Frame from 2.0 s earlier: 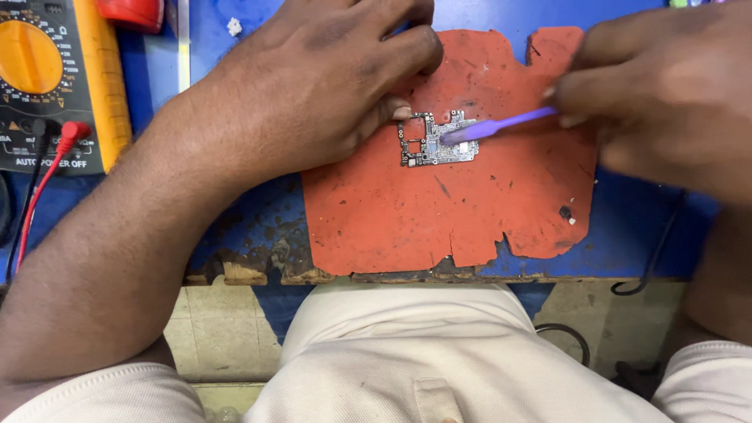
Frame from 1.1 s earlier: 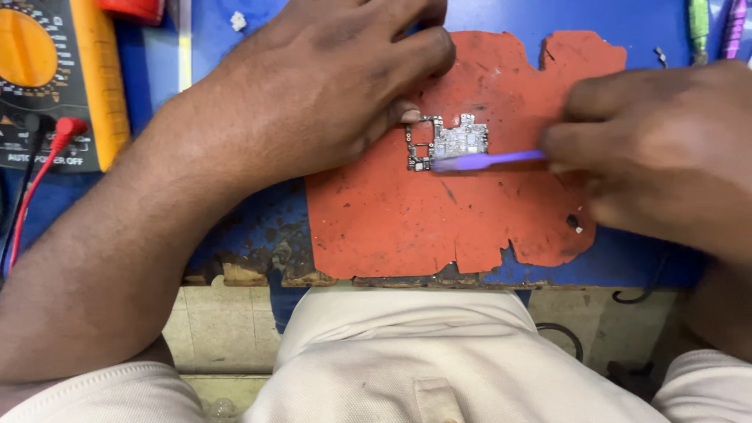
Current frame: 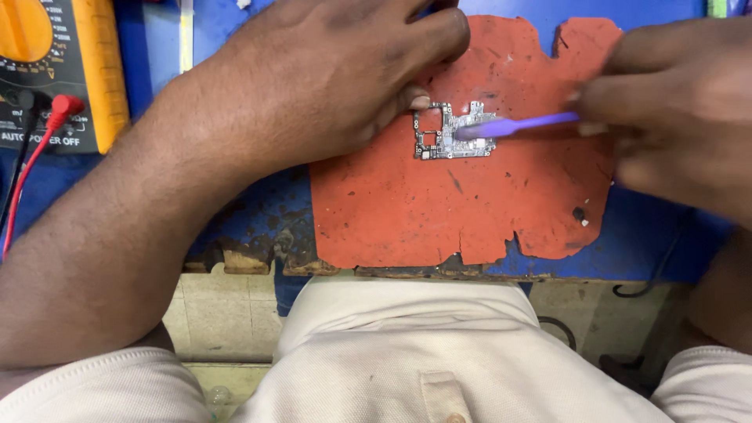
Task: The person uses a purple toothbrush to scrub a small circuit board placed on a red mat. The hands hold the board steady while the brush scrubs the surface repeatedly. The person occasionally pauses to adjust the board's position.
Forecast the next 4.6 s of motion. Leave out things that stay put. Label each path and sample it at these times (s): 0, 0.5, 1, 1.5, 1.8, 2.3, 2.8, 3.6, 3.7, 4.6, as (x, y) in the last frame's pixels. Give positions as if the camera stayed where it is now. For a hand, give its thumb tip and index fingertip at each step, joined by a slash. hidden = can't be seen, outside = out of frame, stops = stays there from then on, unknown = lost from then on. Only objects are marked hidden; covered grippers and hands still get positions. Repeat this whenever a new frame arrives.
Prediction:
purple toothbrush: (544, 121) (538, 115) (513, 109) (556, 115) (546, 87) (518, 81) (527, 94) (509, 103) (514, 89) (492, 118)
left hand: (416, 102)/(434, 46) (415, 100)/(433, 45) (415, 98)/(434, 47) (414, 97)/(433, 44) (415, 101)/(427, 48) (418, 99)/(422, 52) (419, 104)/(421, 50) (406, 87)/(414, 54) stops
right hand: (609, 141)/(576, 120) (598, 131)/(571, 111) (592, 128)/(572, 114) (619, 117)/(582, 104) (608, 78)/(566, 66) (601, 69)/(549, 53) (548, 95)/(539, 69) (534, 109)/(534, 87) (531, 108)/(538, 84) (526, 110)/(530, 86)

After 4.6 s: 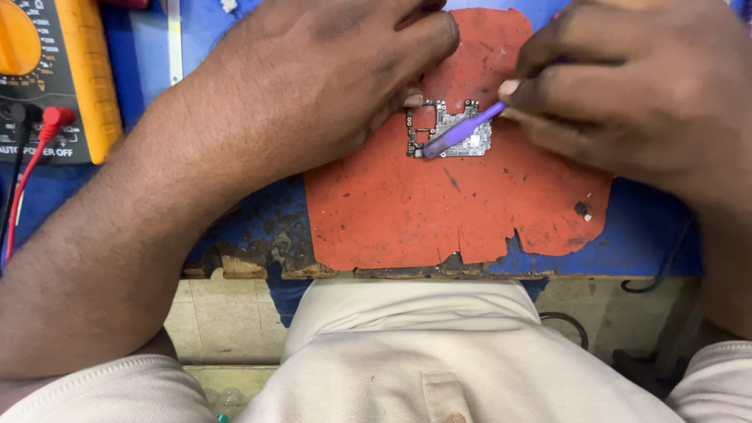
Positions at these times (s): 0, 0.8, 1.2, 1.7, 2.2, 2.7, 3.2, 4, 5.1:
purple toothbrush: (489, 114) (503, 104) (532, 93) (543, 86) (530, 92) (509, 96) (478, 117) (482, 115) (500, 142)
left hand: (404, 85)/(405, 51) (405, 89)/(403, 51) (409, 92)/(408, 53) (391, 76)/(404, 55) (395, 82)/(410, 50) (393, 79)/(403, 50) (394, 84)/(403, 49) (401, 84)/(404, 50) (404, 87)/(413, 46)
right hand: (524, 104)/(527, 80) (533, 99)/(539, 77) (554, 99)/(548, 72) (559, 91)/(553, 66) (550, 94)/(545, 69) (538, 87)/(533, 58) (519, 103)/(533, 88) (518, 98)/(529, 83) (532, 158)/(518, 141)

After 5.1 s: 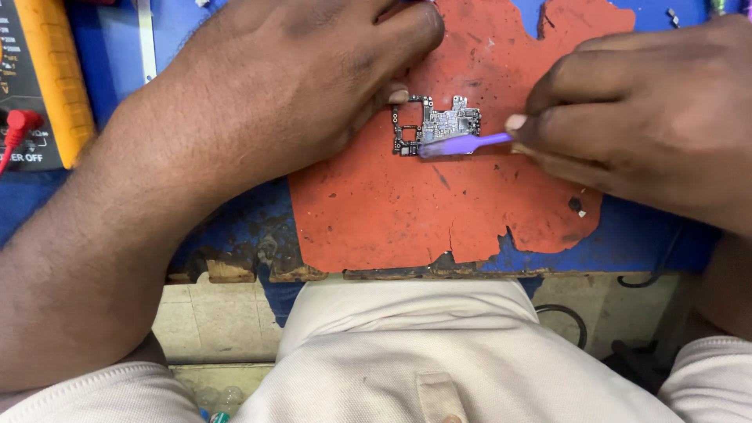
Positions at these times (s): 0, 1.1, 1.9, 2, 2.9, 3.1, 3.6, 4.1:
purple toothbrush: (490, 140) (461, 130) (500, 122) (490, 111) (499, 111) (497, 114) (533, 114) (597, 96)
left hand: (389, 84)/(396, 43) (389, 85)/(385, 44) (384, 88)/(395, 45) (381, 87)/(390, 46) (382, 85)/(393, 39) (383, 81)/(391, 38) (379, 72)/(389, 37) (490, 126)/(517, 58)
right hand: (523, 156)/(508, 139) (524, 149)/(515, 133) (525, 136)/(534, 115) (523, 133)/(534, 111) (527, 126)/(538, 110) (533, 128)/(543, 111) (548, 128)/(554, 105) (591, 115)/(587, 94)

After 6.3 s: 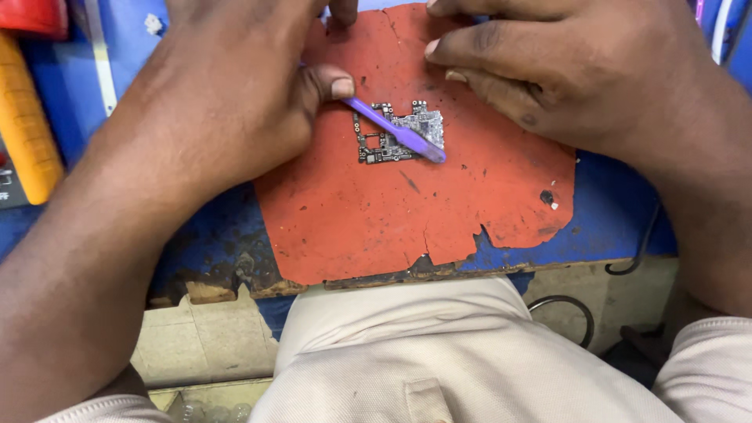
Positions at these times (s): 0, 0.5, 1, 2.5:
purple toothbrush: hidden (363, 84) (352, 80) (391, 113)
right hand: (484, 69)/(465, 52) (485, 70)/(467, 56) (483, 71)/(464, 58) (468, 90)/(460, 60)

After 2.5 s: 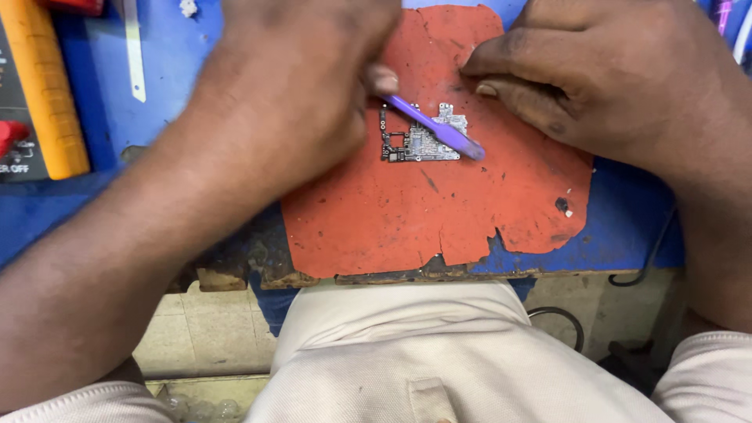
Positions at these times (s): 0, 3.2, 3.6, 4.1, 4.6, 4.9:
purple toothbrush: (411, 112) (375, 91) (388, 109) (396, 121) (409, 123) (412, 123)
left hand: (375, 57)/(368, 29) (333, 45)/(327, 33) (356, 57)/(336, 47) (358, 59)/(346, 41) (367, 62)/(355, 40) (382, 67)/(367, 42)

